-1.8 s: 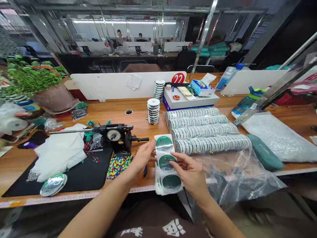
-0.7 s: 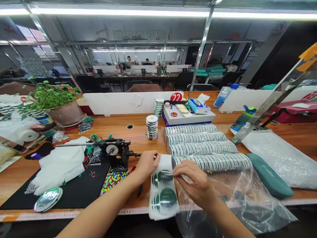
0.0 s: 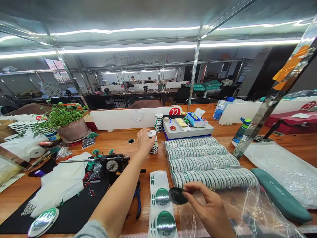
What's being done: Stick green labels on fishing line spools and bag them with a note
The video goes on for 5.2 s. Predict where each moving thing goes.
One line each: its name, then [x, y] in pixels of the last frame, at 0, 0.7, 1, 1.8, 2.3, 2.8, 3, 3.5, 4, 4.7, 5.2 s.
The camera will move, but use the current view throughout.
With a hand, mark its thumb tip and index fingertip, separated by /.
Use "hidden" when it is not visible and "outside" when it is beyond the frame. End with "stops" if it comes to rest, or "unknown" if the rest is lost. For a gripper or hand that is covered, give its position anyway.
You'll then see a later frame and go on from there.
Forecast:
white fishing line spool: [152, 134] [171, 165] [169, 190] [166, 190] [166, 190] [162, 202] [153, 217] [93, 214] [89, 207] stops
round green label: [178, 196] [183, 179] [170, 190] [167, 190] [167, 190] [163, 201] [154, 215] [93, 211] [89, 206] stops
round green label: [162, 198] [162, 198] hidden hidden hidden hidden hidden [164, 203] [162, 197] [164, 207] [176, 196]
round green label: [165, 223] [165, 223] [165, 223] [165, 223] [165, 223] [165, 228] [165, 229] [164, 233] [157, 223] [157, 234] [156, 214]
white label backing strip: [162, 202] [162, 202] [162, 202] [162, 202] [162, 202] [162, 202] [162, 202] [162, 210] [155, 205] [151, 207] [151, 198]
left hand: [153, 136]/[149, 131] [172, 175]/[170, 156] [176, 208]/[172, 181] [174, 209]/[170, 182] [173, 206]/[169, 183] [168, 219]/[165, 191] outside/[158, 204] [98, 216]/[87, 207] [148, 196]/[148, 193] [167, 190]/[164, 193] [158, 147]/[150, 137]
right hand: [185, 191]/[184, 188] [187, 173]/[189, 168] [174, 183]/[175, 178] [172, 183]/[173, 181] [171, 186]/[172, 185] [157, 193]/[162, 183] [151, 200]/[156, 199] [167, 202]/[173, 198] [168, 196]/[170, 191] [171, 207]/[165, 209] [186, 199]/[186, 200]

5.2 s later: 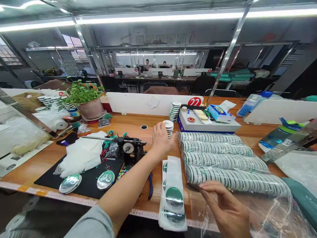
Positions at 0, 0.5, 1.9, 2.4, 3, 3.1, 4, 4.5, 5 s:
white fishing line spool: [168, 125] [174, 124] [178, 179] [178, 180] stops
round green label: [195, 187] [196, 183] [180, 179] [179, 181] [179, 181] [178, 181] [178, 181] [178, 181] [176, 180]
left hand: [173, 135]/[166, 124] [174, 130]/[170, 119] [185, 198]/[181, 169] [184, 200]/[181, 169] [184, 199]/[180, 170] [184, 200]/[180, 170] [184, 200]/[180, 170] [182, 199]/[179, 170] [178, 186]/[177, 170]
right hand: [203, 192]/[204, 192] [203, 184]/[204, 182] [185, 172]/[186, 173] [182, 174]/[183, 175] [183, 174]/[184, 176] [183, 174]/[184, 176] [182, 175]/[183, 176] [182, 175]/[183, 177] [182, 175]/[183, 174]

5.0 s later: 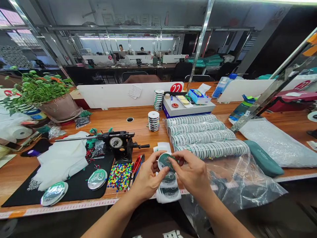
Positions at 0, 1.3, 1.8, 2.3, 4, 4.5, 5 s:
white fishing line spool: [98, 180] [90, 198] [34, 216] hidden hidden hidden hidden
white fishing line spool: [166, 163] [100, 186] [47, 203] [45, 192] stops
white fishing line spool: [154, 115] [154, 115] [154, 115] [154, 115] [154, 115] [152, 115] [165, 129]
round green label: [166, 163] [86, 191] [21, 212] hidden [45, 191] stops
round green label: [168, 179] [168, 179] [168, 179] [169, 177] hidden [179, 171] [186, 158]
white label backing strip: [167, 173] [167, 173] [167, 173] [166, 166] outside hidden hidden
left hand: [169, 168]/[167, 154] [105, 195]/[93, 186] [59, 205]/[46, 200] [82, 187]/[71, 176] [34, 120]/[28, 116] [156, 121]/[150, 113] [163, 138]/[165, 122]
right hand: [172, 157]/[172, 156] [165, 173]/[170, 170] unknown

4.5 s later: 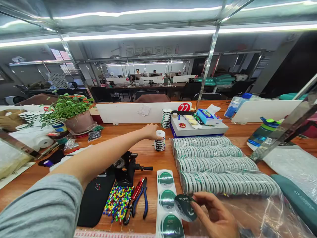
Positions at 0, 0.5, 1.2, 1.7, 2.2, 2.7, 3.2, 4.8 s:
white fishing line spool: [160, 134] [171, 153] [168, 200] [168, 203] [166, 203] [163, 206] [154, 221] hidden
round green label: [186, 208] [194, 194] [168, 203] [168, 205] [165, 206] [163, 206] [154, 221] hidden
left hand: [163, 141]/[158, 132] [168, 163]/[172, 145] [177, 221]/[169, 186] [177, 226]/[168, 187] [175, 226]/[167, 188] [167, 208]/[164, 189] outside/[160, 200] unknown
right hand: [193, 201]/[193, 197] [197, 188]/[199, 181] [174, 192]/[177, 188] [175, 195]/[176, 192] [173, 194]/[174, 194] [176, 193]/[175, 191] [154, 196]/[156, 201] [173, 202]/[179, 197]

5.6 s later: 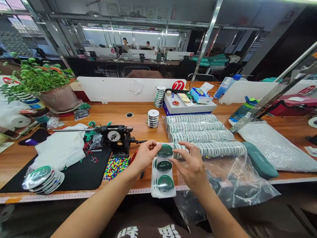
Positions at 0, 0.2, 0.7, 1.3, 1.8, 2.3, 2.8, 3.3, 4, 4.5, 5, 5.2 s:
white fishing line spool: [154, 113] [154, 113] [154, 113] [153, 113] [171, 150] [166, 157] [164, 159] [164, 166] [131, 182] [36, 189] [31, 177] [31, 177]
round green label: [165, 151] [169, 154] [170, 159] [177, 163] [173, 155] [167, 158] [165, 159] [165, 164] [131, 181] [36, 187] [31, 176] [31, 176]
round green label: [164, 166] [168, 168] [165, 159] [167, 163] hidden hidden hidden hidden hidden hidden [166, 164] [164, 166]
left hand: [165, 144]/[160, 148] [170, 146]/[165, 153] [161, 140]/[161, 141] [156, 117]/[150, 110] [173, 161]/[171, 143] [173, 172]/[167, 150] [170, 168]/[165, 151] [165, 170]/[161, 156] [133, 196]/[129, 168] [47, 184]/[23, 189] unknown
right hand: [172, 157]/[173, 152] [170, 150]/[169, 147] [178, 158]/[176, 163] [185, 158]/[183, 157] [178, 149]/[179, 144] [172, 152]/[173, 150] [170, 155]/[171, 153] [159, 157]/[164, 148] [151, 157]/[151, 166] unknown

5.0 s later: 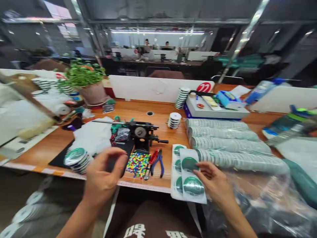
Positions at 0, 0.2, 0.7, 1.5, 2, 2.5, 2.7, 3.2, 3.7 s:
white fishing line spool: [175, 116] [175, 116] [175, 116] [175, 114] [198, 139] [195, 157] [195, 158] stops
round green label: [190, 165] [191, 166] [196, 166] [216, 173] [224, 154] [200, 157] [199, 157] [199, 158] [195, 159]
white label backing strip: [192, 174] [191, 175] [194, 165] [187, 167] stops
right hand: [194, 170]/[197, 167] [193, 170]/[194, 166] [198, 163]/[195, 163] [220, 173]/[218, 170] [223, 150]/[221, 148] [201, 154]/[202, 150] [200, 154]/[200, 151] [200, 156]/[200, 153] [204, 155]/[203, 150]

